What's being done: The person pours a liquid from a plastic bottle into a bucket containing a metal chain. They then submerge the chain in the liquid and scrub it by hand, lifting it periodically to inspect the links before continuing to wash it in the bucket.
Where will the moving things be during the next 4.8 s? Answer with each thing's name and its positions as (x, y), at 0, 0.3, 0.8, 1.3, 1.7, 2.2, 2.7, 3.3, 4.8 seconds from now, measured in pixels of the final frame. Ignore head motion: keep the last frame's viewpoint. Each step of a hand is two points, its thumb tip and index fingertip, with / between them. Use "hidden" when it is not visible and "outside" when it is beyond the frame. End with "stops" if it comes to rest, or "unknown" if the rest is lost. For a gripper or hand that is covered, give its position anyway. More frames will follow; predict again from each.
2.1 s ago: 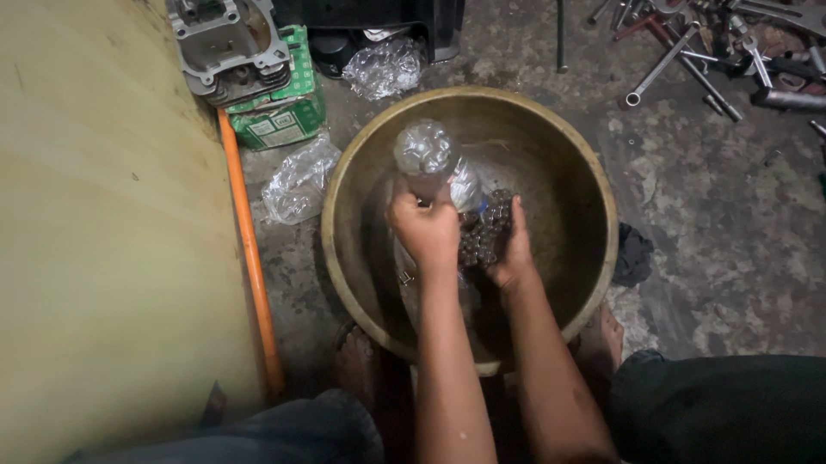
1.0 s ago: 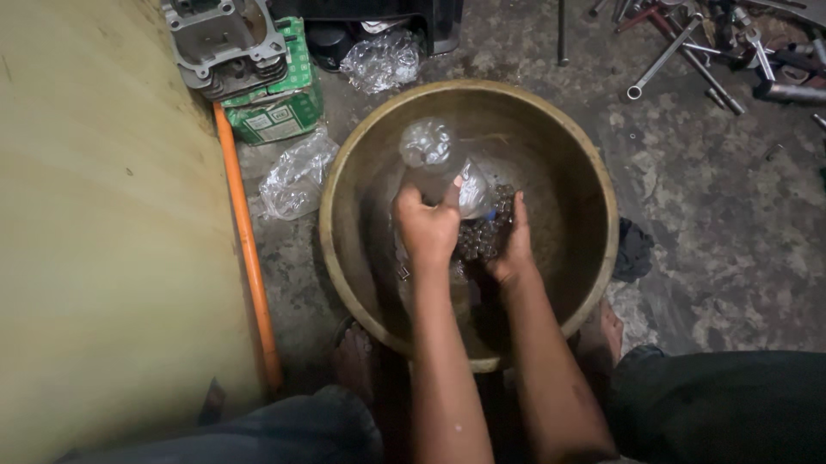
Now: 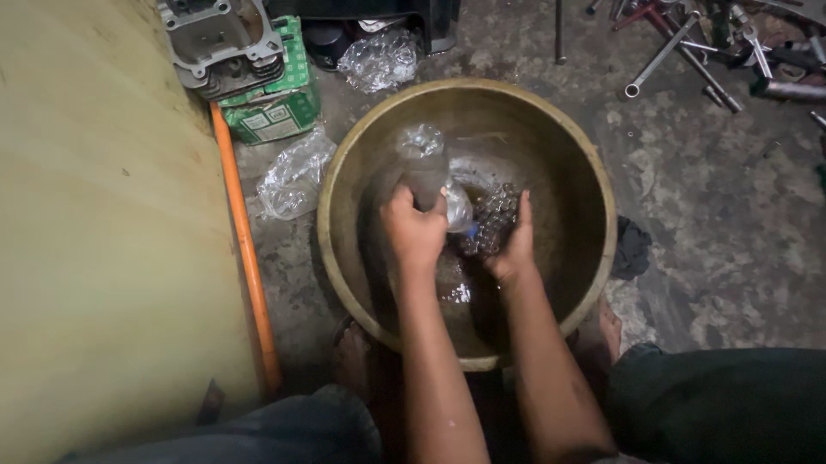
clear plastic bottle with blue cap: (434, 179) (430, 179) (448, 183) (446, 186) (449, 185) (449, 184) (449, 184) (428, 193) (394, 193)
metal roller chain: (494, 220) (498, 219) (501, 216) (503, 218) (505, 217) (504, 217) (504, 218) (498, 216) (499, 192)
left hand: (443, 190)/(426, 192) (439, 191)/(425, 178) (461, 192)/(445, 185) (459, 195)/(443, 186) (461, 195)/(444, 187) (462, 194)/(445, 183) (463, 193)/(449, 179) (435, 194)/(415, 186) (379, 185)/(377, 168)
right hand: (529, 192)/(481, 193) (536, 192)/(488, 191) (531, 191)/(481, 186) (532, 192)/(482, 189) (533, 193)/(485, 188) (531, 193)/(483, 189) (532, 194)/(483, 190) (529, 190)/(480, 193) (492, 212)/(516, 182)

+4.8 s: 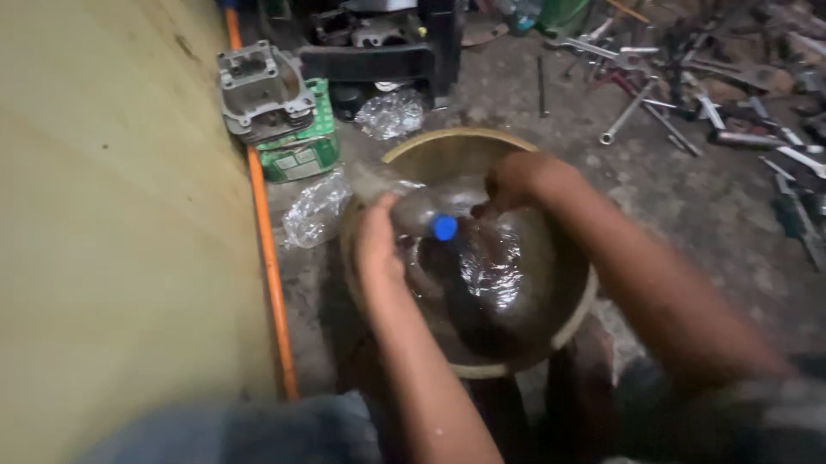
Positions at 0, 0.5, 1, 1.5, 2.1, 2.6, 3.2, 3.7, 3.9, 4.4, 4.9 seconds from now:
clear plastic bottle with blue cap: (400, 202) (375, 218) (385, 220) (381, 222) (384, 214) (377, 212) (372, 207) (369, 213) (368, 213) stops
metal roller chain: (487, 206) (495, 209) (490, 214) (510, 211) (511, 231) (507, 237) (500, 297) (506, 279) (501, 280) stops
left hand: (389, 194)/(386, 183) (365, 214)/(369, 211) (377, 212)/(366, 194) (372, 214)/(368, 199) (375, 209)/(377, 207) (367, 205)/(374, 204) (363, 202)/(370, 202) (360, 206)/(367, 206) (360, 209)/(367, 211) (357, 210)/(365, 209) (354, 211)/(361, 213)
right hand: (481, 221)/(500, 199) (498, 214)/(500, 191) (510, 206)/(506, 196) (520, 240)/(518, 222) (531, 254)/(527, 231) (519, 254)/(527, 246) (499, 312)/(497, 280) (489, 302)/(494, 258) (494, 304)/(498, 271) (496, 300)/(487, 263) (491, 289)/(483, 254)

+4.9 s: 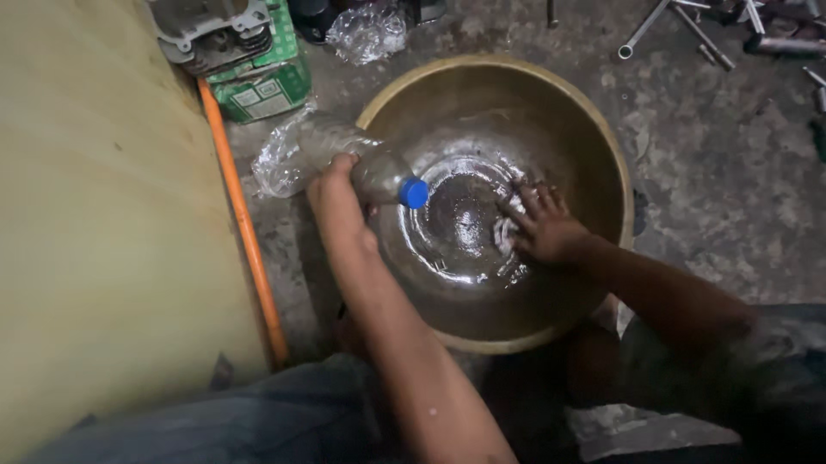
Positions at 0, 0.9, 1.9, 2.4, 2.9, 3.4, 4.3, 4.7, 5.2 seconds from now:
clear plastic bottle with blue cap: (359, 157) (356, 163) (420, 134) (482, 12) (434, 24) (391, 159) (376, 157) stops
metal roller chain: (515, 222) (499, 196) (507, 256) (507, 256) (507, 256) (507, 256) (482, 196) (471, 168) (465, 181)
left hand: (349, 156)/(358, 159) (346, 157)/(358, 162) (384, 132)/(417, 138) (291, 151)/(325, 157) (370, 98)/(464, 109) (354, 148)/(371, 140) stops
right hand: (506, 238)/(496, 199) (503, 216)/(494, 191) (438, 162)/(409, 96) outside (462, 23)/outside (474, 156)/(442, 96) (480, 185)/(474, 191) (478, 181)/(500, 163) (488, 215)/(467, 169)

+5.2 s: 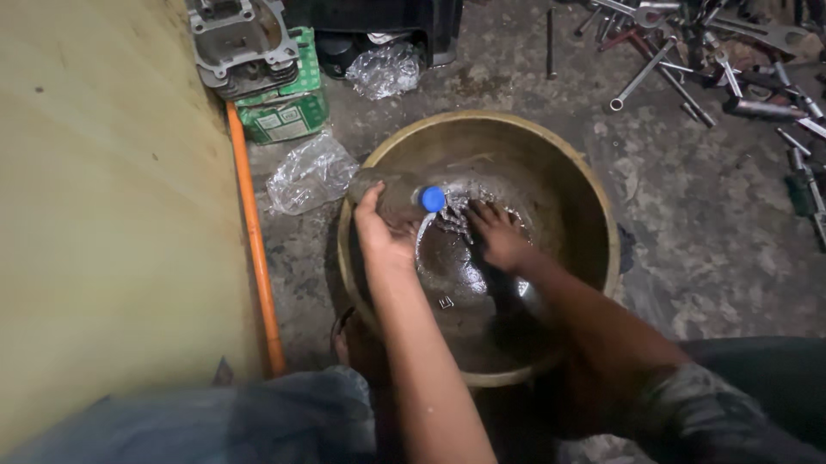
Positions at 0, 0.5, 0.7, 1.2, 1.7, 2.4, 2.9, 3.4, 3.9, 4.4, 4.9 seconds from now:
clear plastic bottle with blue cap: (394, 197) (393, 196) (393, 198) (360, 194) (303, 233) (316, 248) (315, 262) (315, 262) (315, 262) hidden hidden
metal roller chain: (467, 222) (459, 225) (444, 241) (443, 250) (452, 227) (454, 230) (457, 234) (480, 204) (487, 173) (508, 160) (520, 199)
left hand: (376, 185)/(390, 178) (375, 186)/(386, 179) (376, 187)/(387, 182) (339, 186)/(348, 178) (289, 235)/(308, 230) (304, 241)/(313, 226) (267, 250)/(262, 241) (450, 176)/(425, 171) (480, 141)/(471, 131) (499, 150)/(480, 129) (536, 170)/(516, 138)
right hand: (486, 253)/(469, 210) (465, 237)/(465, 204) (440, 259)/(439, 228) (454, 264)/(455, 239) (465, 234)/(469, 210) (466, 234)/(466, 210) (469, 238)/(471, 215) (491, 189)/(478, 191) (485, 191)/(481, 182) (503, 183)/(504, 163) (519, 164)/(520, 142)

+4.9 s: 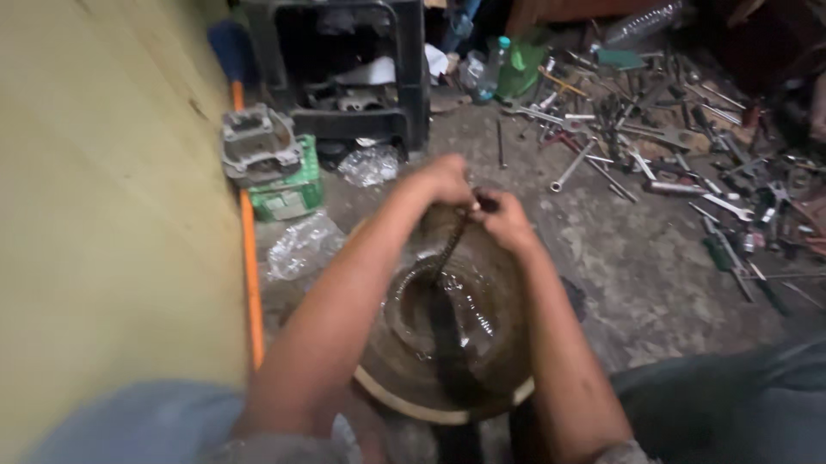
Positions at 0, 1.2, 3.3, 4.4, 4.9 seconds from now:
metal roller chain: (457, 232) (454, 205) hidden (419, 201) (419, 219)
left hand: (476, 213)/(460, 190) (462, 138)/(455, 138) unknown
right hand: (467, 211)/(467, 195) (455, 189)/(449, 188) (442, 298)/(450, 276) (424, 276)/(418, 276) (441, 186)/(430, 178)

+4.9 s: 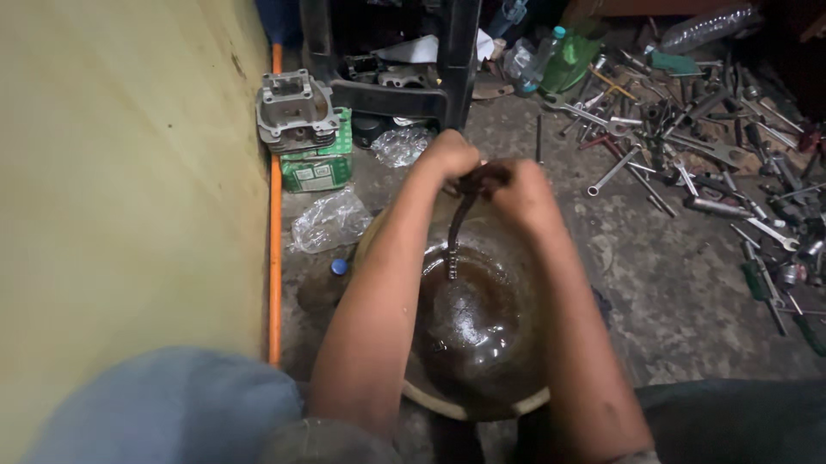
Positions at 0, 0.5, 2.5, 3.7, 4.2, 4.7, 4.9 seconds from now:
metal roller chain: (460, 217) (462, 219) (473, 164) (471, 223) stops
left hand: (480, 160)/(474, 171) (471, 161)/(470, 167) (492, 82)/(481, 69) (473, 182)/(467, 181) (472, 178)/(464, 179) (472, 178)/(466, 181) (476, 181)/(472, 187)
right hand: (489, 186)/(479, 176) (489, 191)/(476, 181) (481, 241)/(469, 252) (496, 222)/(480, 196) (498, 220)/(484, 196) (489, 209)/(488, 198) (492, 199)/(491, 201)

